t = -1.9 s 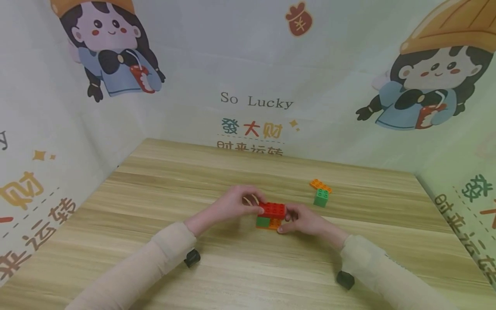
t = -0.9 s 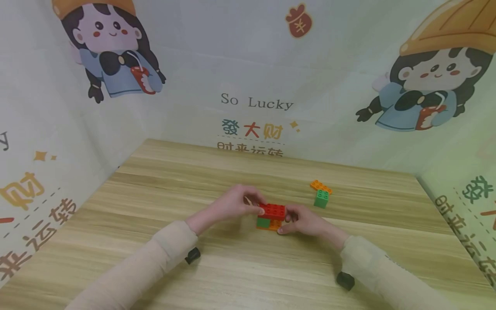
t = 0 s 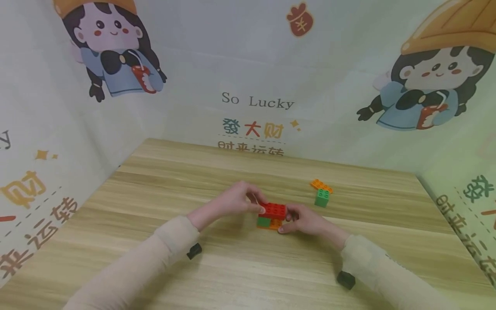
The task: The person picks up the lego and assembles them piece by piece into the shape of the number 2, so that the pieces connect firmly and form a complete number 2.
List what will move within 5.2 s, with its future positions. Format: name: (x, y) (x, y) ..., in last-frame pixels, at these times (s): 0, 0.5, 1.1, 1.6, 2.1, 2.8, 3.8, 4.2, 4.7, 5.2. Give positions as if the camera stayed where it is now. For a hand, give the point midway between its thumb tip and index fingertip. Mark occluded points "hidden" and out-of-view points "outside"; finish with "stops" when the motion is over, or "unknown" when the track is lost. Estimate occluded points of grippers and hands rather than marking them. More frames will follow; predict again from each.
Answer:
right hand: (272, 219) (272, 219) (272, 220) (273, 220) (274, 220) (274, 220) (275, 221) (282, 212) (297, 193) (306, 187)

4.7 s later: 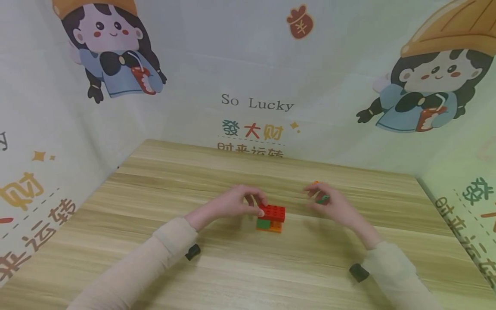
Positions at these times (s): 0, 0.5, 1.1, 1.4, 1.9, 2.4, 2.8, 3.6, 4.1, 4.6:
green square lego brick: (323, 200) (323, 200) (322, 200) (322, 200) (320, 201) (315, 200) (309, 196) (298, 191) (293, 187) (289, 187)
right hand: (296, 195) (306, 188) (310, 192) (310, 194) (309, 194) (304, 192) (300, 190) (289, 187) (285, 183) (281, 182)

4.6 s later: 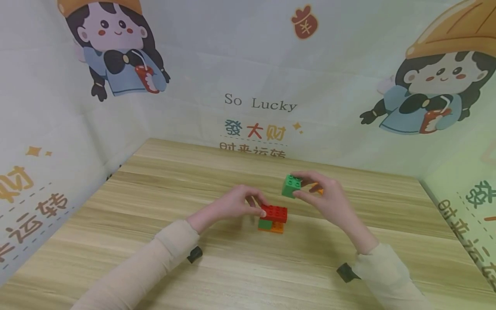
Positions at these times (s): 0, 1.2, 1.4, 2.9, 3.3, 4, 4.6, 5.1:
green square lego brick: (291, 187) (284, 201) (284, 201) (282, 206) stops
right hand: (283, 183) (275, 195) stops

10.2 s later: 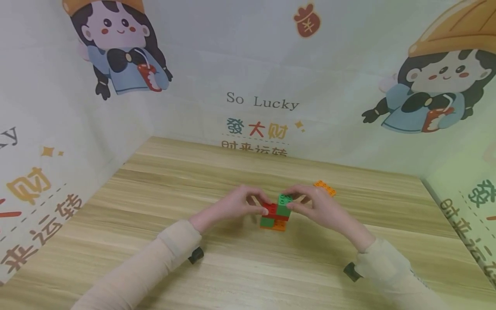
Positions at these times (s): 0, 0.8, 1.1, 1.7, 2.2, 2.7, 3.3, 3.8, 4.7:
flat orange lego plate: (325, 188) (325, 188) (325, 188) (325, 188) (324, 188) (324, 187) (323, 188) (320, 188) (311, 182)
right hand: (277, 197) (301, 172) (305, 170) (311, 175) (312, 182) (310, 186) (310, 186) (310, 186) (302, 180)

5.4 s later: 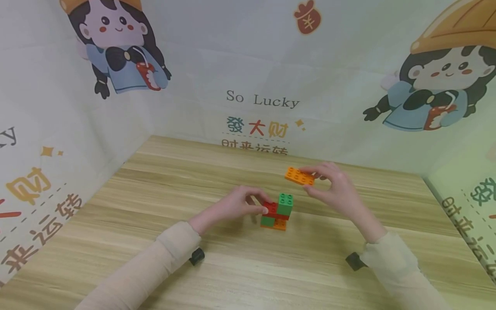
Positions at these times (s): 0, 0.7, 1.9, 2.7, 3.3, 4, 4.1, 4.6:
flat orange lego plate: (299, 177) (291, 182) (280, 192) stops
right hand: (292, 177) (284, 182) (275, 191) stops

